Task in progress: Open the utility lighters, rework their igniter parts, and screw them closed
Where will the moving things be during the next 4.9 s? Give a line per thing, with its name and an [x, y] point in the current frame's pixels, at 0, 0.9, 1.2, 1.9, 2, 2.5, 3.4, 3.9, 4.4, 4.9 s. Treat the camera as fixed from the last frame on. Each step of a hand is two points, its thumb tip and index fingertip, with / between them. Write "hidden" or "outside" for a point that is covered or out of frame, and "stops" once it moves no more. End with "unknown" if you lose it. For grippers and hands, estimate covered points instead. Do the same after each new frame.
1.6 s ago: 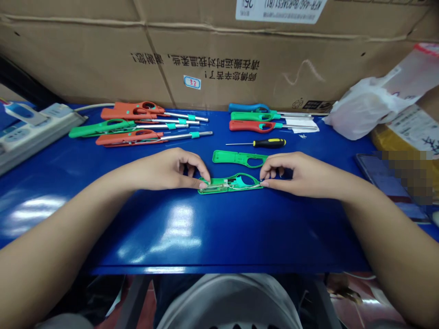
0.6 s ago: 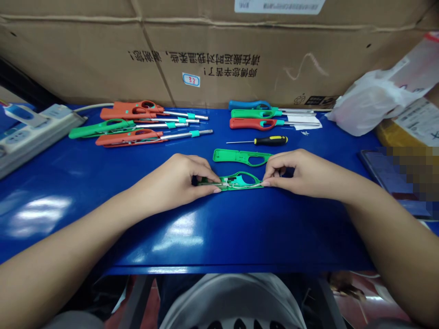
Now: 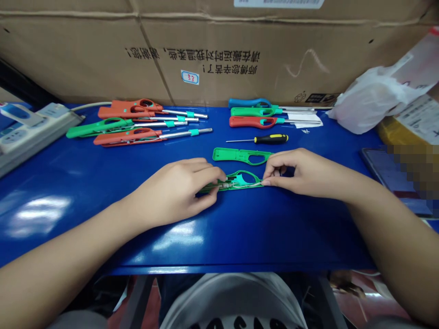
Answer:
left hand: [217, 186]/[224, 186] [224, 186]/[224, 187] [225, 187]/[225, 185] [214, 178]/[216, 176] [214, 182]/[215, 179] [212, 182]/[218, 176] [219, 185]/[224, 183] [229, 187]/[238, 185] [228, 187]/[236, 186] [220, 186]/[225, 186]
right hand: [264, 182]/[267, 185] [264, 182]/[267, 185] [264, 181]/[269, 184] [270, 178]/[273, 181] [270, 178]/[273, 182] [269, 178]/[272, 182] [259, 183]/[260, 180] [258, 182]/[258, 186] [260, 179]/[259, 181] [265, 182]/[269, 183]

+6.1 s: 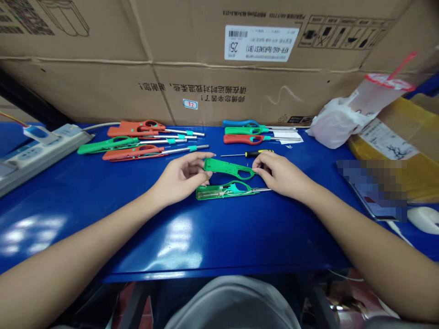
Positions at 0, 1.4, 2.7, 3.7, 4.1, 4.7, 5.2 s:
green lighter casing half: [230, 168] [227, 188] [226, 190] [227, 191] [227, 170] [232, 165] [228, 167]
left hand: [214, 173]/[214, 158] [211, 196]/[220, 186] [210, 201]/[215, 190] [213, 201]/[218, 190] [216, 173]/[214, 164] [226, 200]/[227, 185] [224, 199]/[230, 187]
right hand: [257, 169]/[255, 172] [253, 194]/[255, 190] [253, 193]/[254, 192] [255, 194]/[257, 193] [258, 173]/[256, 176] [245, 179]/[247, 175] [235, 194]/[235, 186]

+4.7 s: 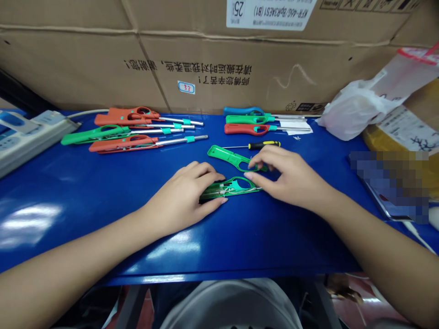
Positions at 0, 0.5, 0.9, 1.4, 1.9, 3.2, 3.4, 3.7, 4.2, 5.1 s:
left hand: [226, 198]/[228, 181] [225, 197]/[231, 183] [225, 196]/[233, 183] [226, 195]/[233, 181] [229, 212]/[246, 188] [220, 196]/[234, 189] [219, 193]/[232, 185] [209, 187]/[214, 182] stops
right hand: [249, 174]/[251, 170] [236, 190]/[237, 182] [241, 193]/[236, 182] [246, 174]/[243, 170] [245, 189]/[249, 188] [261, 187]/[264, 187] [262, 187]/[264, 186] [260, 185]/[256, 180] [253, 202]/[234, 184] [241, 199]/[225, 183]

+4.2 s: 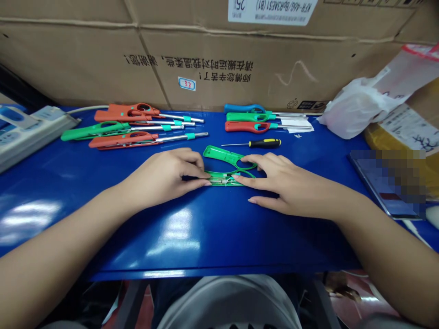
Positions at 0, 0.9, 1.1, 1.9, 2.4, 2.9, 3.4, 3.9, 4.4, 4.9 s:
left hand: [208, 181]/[211, 181] [206, 183]/[213, 180] [204, 183]/[210, 182] [208, 183]/[212, 179] [213, 184]/[217, 174] [219, 183]/[224, 176] [222, 183]/[225, 174] [221, 183]/[223, 175] [217, 182]/[223, 180] [215, 184]/[220, 185]
right hand: [253, 199]/[234, 182] [241, 196]/[225, 180] [241, 200]/[224, 182] [241, 186]/[233, 169] [240, 185]/[233, 170] [241, 186]/[235, 171] [241, 187]/[236, 171] [240, 186]/[235, 170] [241, 187]/[235, 171] [246, 188]/[232, 178]

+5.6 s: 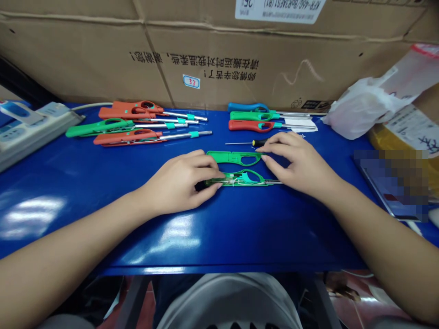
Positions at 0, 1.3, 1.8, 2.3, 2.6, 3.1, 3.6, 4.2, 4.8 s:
green lighter casing half: [235, 157] [245, 165] [242, 176] [241, 177] [240, 177] [241, 175] [241, 175] [238, 175] [238, 184]
left hand: [220, 183]/[227, 179] [222, 180]/[226, 163] [222, 190]/[226, 176] [223, 189]/[226, 176] [223, 187]/[226, 177] [222, 186]/[226, 175] [228, 184]/[229, 182] [233, 178]/[237, 168] [231, 188]/[242, 181]
right hand: [263, 159]/[253, 155] [272, 172]/[272, 168] [272, 184]/[273, 182] [274, 183]/[275, 186] [273, 183]/[275, 187] [264, 182]/[267, 179] [257, 178]/[254, 177] [252, 181]/[240, 167] [250, 191]/[242, 182]

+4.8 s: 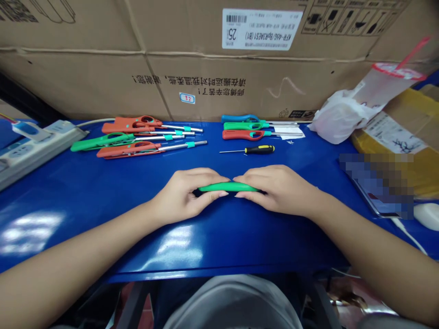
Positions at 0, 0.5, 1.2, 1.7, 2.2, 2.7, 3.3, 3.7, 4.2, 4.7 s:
green utility lighter body with metal nozzle: [229, 186] [228, 179] [228, 174] [231, 170] [233, 176] [238, 179] [241, 186] [240, 189] [243, 192] [246, 194]
green lighter casing half: [228, 188] [228, 182] [227, 177] [229, 172] [234, 177] [238, 182] hidden hidden hidden hidden
black and yellow screwdriver: [252, 150] [252, 150] [252, 150] [252, 150] [252, 150] [252, 150] [252, 150] [258, 138] [277, 132] [279, 135]
tiny silver screw: hidden hidden hidden hidden hidden hidden hidden [245, 154] [245, 154] [237, 160]
left hand: [224, 193]/[234, 186] [220, 188]/[227, 178] [220, 185]/[223, 175] [213, 160]/[220, 170] [218, 183]/[223, 165] [222, 188]/[227, 177] [222, 184]/[218, 197] [224, 186]/[225, 185] [224, 202]/[233, 188] [230, 212]/[236, 191]
right hand: [242, 195]/[235, 187] [255, 185]/[249, 181] [254, 180]/[253, 181] [254, 176]/[258, 180] [256, 187]/[255, 187] [266, 180]/[270, 185] [268, 151]/[261, 142] [269, 144]/[268, 137] [284, 123]/[288, 123] [293, 118]/[292, 123]

